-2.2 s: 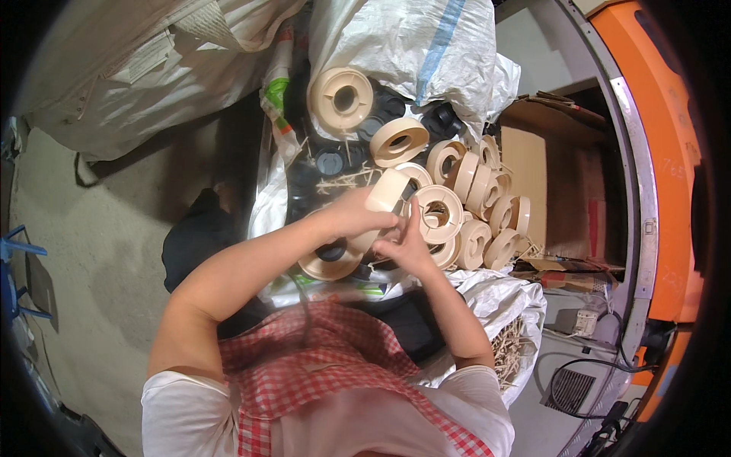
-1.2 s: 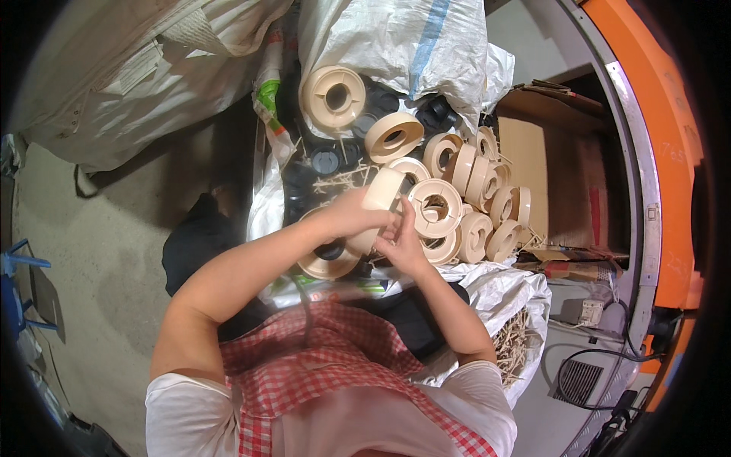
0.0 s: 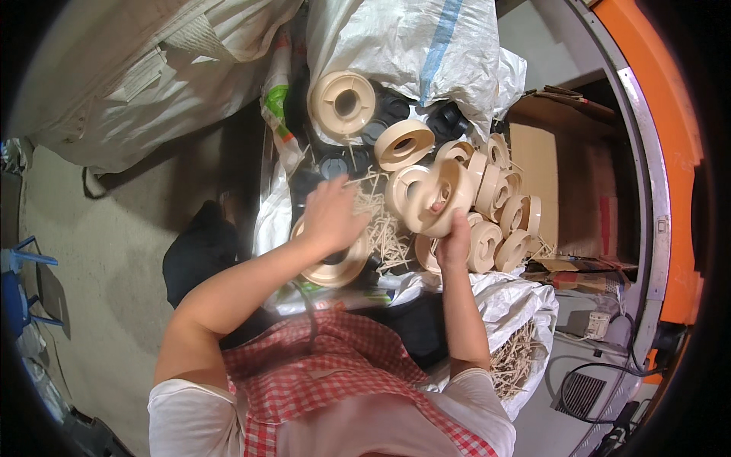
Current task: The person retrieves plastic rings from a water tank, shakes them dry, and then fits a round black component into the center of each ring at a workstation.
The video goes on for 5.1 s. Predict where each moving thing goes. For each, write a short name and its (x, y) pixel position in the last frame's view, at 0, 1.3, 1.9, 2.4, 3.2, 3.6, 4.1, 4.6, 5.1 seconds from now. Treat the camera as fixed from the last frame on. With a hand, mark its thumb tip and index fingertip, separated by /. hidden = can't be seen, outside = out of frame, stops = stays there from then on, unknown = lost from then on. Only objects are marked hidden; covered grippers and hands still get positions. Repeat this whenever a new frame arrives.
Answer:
beige plastic ring: (439, 199) (389, 188) (387, 182) (357, 161) (342, 248) stops
beige plastic ring: (409, 191) (409, 191) (409, 191) (409, 191) (384, 148) (369, 142) (405, 181) stops
round black cap: hidden (411, 197) hidden hidden (346, 247) stops
left hand: (364, 213)/(351, 185) (397, 208)/(399, 182) (399, 208)/(395, 180) (361, 181)/(353, 154) (357, 154)/(354, 139) (383, 174)/(361, 137) (412, 206)/(410, 171) (414, 211)/(409, 175) (412, 213)/(408, 171)
right hand: (456, 212)/(443, 200) (386, 217)/(398, 182) (392, 205)/(411, 182) (389, 198)/(396, 198) (416, 184)/(428, 166) (409, 193)/(432, 174) (403, 213)/(419, 181) (397, 214)/(408, 188) (407, 195)/(409, 181)

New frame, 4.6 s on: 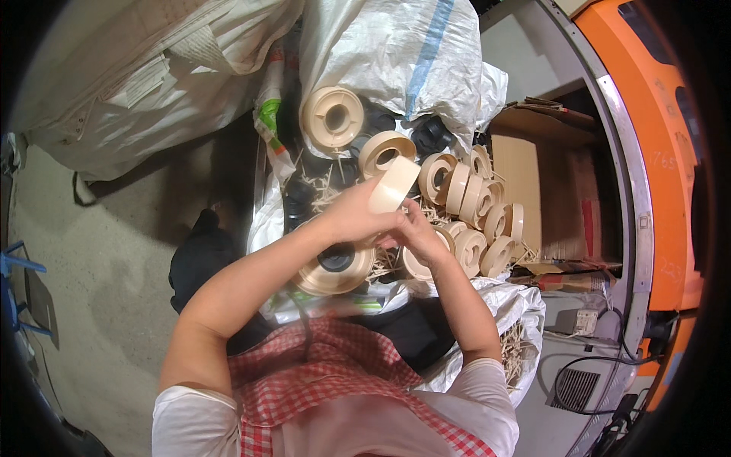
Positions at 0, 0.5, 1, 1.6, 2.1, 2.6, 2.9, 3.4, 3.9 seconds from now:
beige plastic ring: (336, 258) (336, 258) (336, 258) (347, 255) (360, 251) hidden hidden hidden hidden
beige plastic ring: (392, 192) (393, 192) (413, 219) (324, 244) (322, 264) hidden hidden hidden hidden
beige plastic ring: (427, 254) (427, 254) (427, 254) (427, 254) (427, 254) (433, 254) (437, 254) (429, 235) (325, 117)
round black cap: (412, 200) (413, 202) (414, 204) (311, 233) hidden hidden hidden hidden hidden
left hand: (404, 218)/(398, 184) (402, 220)/(397, 181) (390, 256)/(417, 236) (306, 275)/(331, 242) (316, 319)/(322, 276) unknown
right hand: (386, 222)/(396, 198) (396, 203)/(396, 191) (417, 223)/(397, 202) (332, 254)/(325, 259) (412, 291)/(435, 256) unknown

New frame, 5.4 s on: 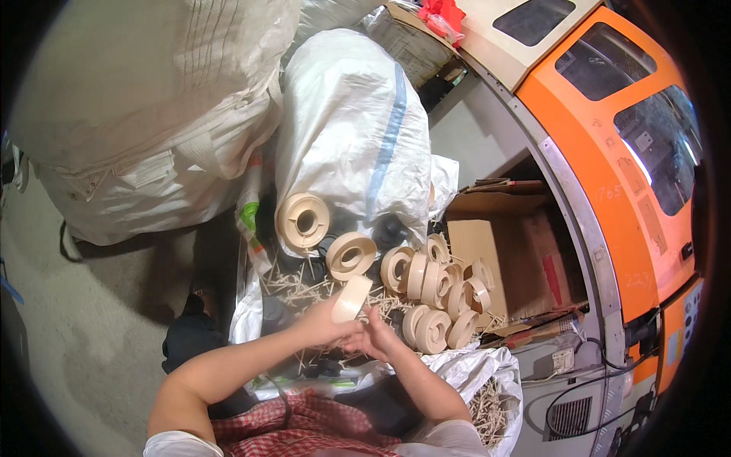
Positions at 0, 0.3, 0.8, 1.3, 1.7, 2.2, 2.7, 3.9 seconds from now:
beige plastic ring: (349, 304) (343, 305) (330, 297) (313, 354) (313, 354) (313, 354) (313, 354) hidden
beige plastic ring: (351, 256) (351, 256) (351, 256) (351, 251) (290, 228) (326, 293) (349, 297) (318, 352)
beige plastic ring: (433, 331) (433, 331) (433, 331) (433, 331) (433, 331) (433, 331) (433, 331) (438, 315)
round black cap: hidden hidden hidden hidden hidden (355, 279) (361, 303) (319, 351)
left hand: (359, 326)/(353, 299) (355, 324)/(348, 307) (339, 316)/(332, 298) (321, 283)/(297, 261) (299, 234)/(285, 223) (337, 282)/(336, 269) (355, 313)/(360, 290) (338, 319)/(328, 301)
right hand: (362, 313)/(350, 303) (345, 329)/(358, 305) (355, 307)/(355, 308) (322, 265)/(336, 254) (278, 305)/(282, 277) (350, 288)/(366, 267) (343, 316)/(351, 291) (454, 314)/(450, 310)

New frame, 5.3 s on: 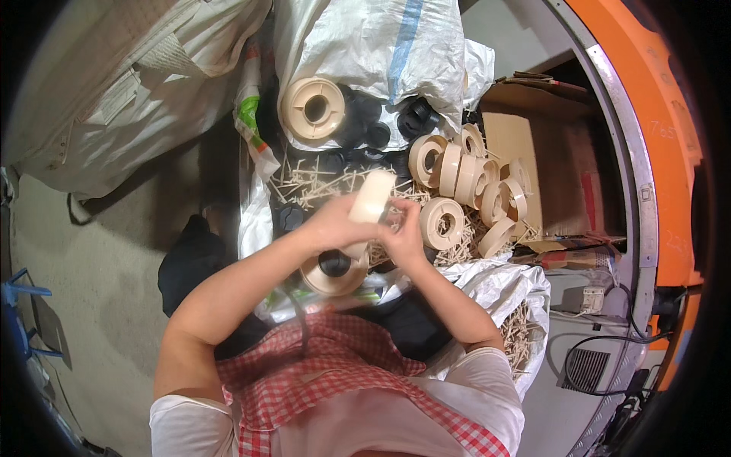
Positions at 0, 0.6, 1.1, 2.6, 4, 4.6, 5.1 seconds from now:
beige plastic ring: (369, 208) (370, 209) (361, 223) (352, 243) (334, 263) stops
beige plastic ring: (442, 223) (442, 223) (442, 223) (442, 223) (345, 152) (332, 167) (366, 216)
round black cap: (389, 215) hidden hidden hidden (335, 262) stops
round black cap: hidden hidden hidden hidden hidden (358, 164) (356, 194)
left hand: (379, 226)/(381, 207) (378, 232)/(375, 217) (370, 224)/(372, 216) (375, 226)/(372, 229) (322, 175)/(313, 162) (347, 176)/(337, 157) (385, 214)/(385, 200)
right hand: (371, 220)/(390, 204) (376, 220)/(368, 217) (369, 246)/(375, 209) (362, 261)/(354, 237) (387, 146)/(382, 141) (370, 156)/(372, 145) (370, 233)/(381, 189)

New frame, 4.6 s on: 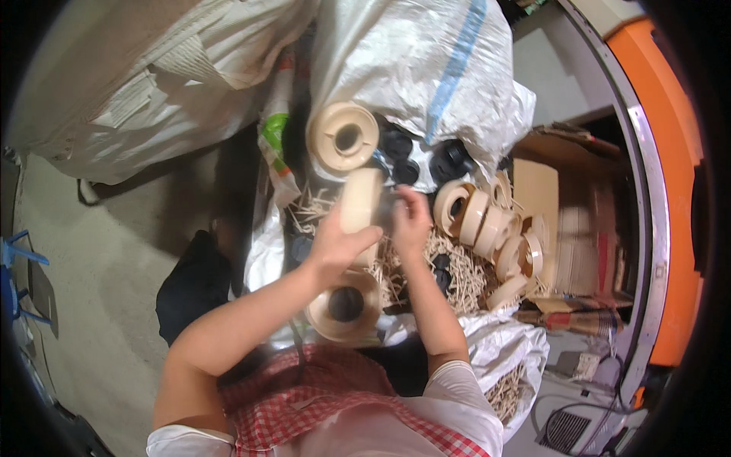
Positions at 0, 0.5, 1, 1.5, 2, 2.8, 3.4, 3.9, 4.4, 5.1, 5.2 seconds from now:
beige plastic ring: (361, 215) (388, 270) (402, 253) (360, 304) (351, 306) stops
beige plastic ring: (491, 231) (491, 231) (491, 231) (492, 230) (488, 248) (245, 337) (383, 230) (398, 247) (393, 259) (393, 245) (394, 244)
round black cap: (388, 210) (380, 242) (372, 273) (363, 306) (353, 306) stops
round black cap: hidden hidden hidden hidden hidden (377, 171) (403, 241) (412, 263) hidden hidden hidden
left hand: (376, 229)/(369, 203) (408, 275)/(409, 256) (407, 283)/(407, 253) (352, 276)/(348, 262) (394, 273)/(388, 242) (354, 362)/(364, 336) (390, 271)/(388, 228) (407, 282)/(408, 242) (404, 278)/(405, 246) (401, 281)/(403, 246) (398, 283)/(403, 245)
right hand: (401, 201)/(404, 190) (388, 285)/(407, 243) (401, 270)/(404, 251) (482, 235)/(504, 229) (469, 253)/(478, 245) (377, 199)/(378, 190) (391, 234)/(402, 209) (406, 268)/(408, 235) (390, 285)/(402, 250) (397, 259)/(397, 244) (404, 258)/(404, 240)

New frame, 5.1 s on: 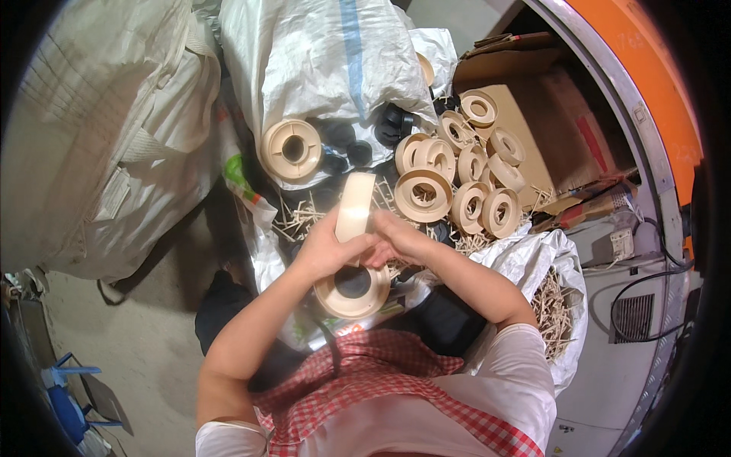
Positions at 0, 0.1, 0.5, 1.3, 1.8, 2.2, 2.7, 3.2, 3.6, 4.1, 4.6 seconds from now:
beige plastic ring: (352, 283) (352, 283) hidden hidden hidden hidden hidden hidden hidden hidden (331, 266)
beige plastic ring: (355, 213) (356, 212) (352, 273) (356, 277) (356, 277) (356, 277) (356, 277) (356, 277) (356, 277) (356, 277) hidden
beige plastic ring: (423, 195) (423, 195) (423, 194) (351, 178) (344, 181) (346, 177) (350, 221) (339, 184) (334, 203) (337, 209) (296, 242)
round black cap: hidden hidden hidden (440, 218) (445, 192) (367, 176) (361, 185) (354, 196) (348, 205) (357, 215) hidden
left hand: (369, 236)/(362, 209) (369, 240)/(362, 208) (341, 239)/(341, 233) (323, 189)/(317, 184) (367, 202)/(351, 175) (367, 204)/(351, 171) (360, 216)/(362, 192) (357, 212)/(346, 183) (346, 227)/(340, 199) (355, 264)/(342, 221) (314, 285)/(307, 236)
right hand: (367, 223)/(369, 213) (372, 220)/(373, 207) (430, 194)/(447, 176) (438, 228)/(441, 215) (455, 194)/(455, 180) (362, 182)/(366, 156) (360, 237)/(341, 209) (382, 183)/(377, 184) (406, 230)/(410, 222) (388, 214)/(387, 205) (364, 260)/(352, 262)

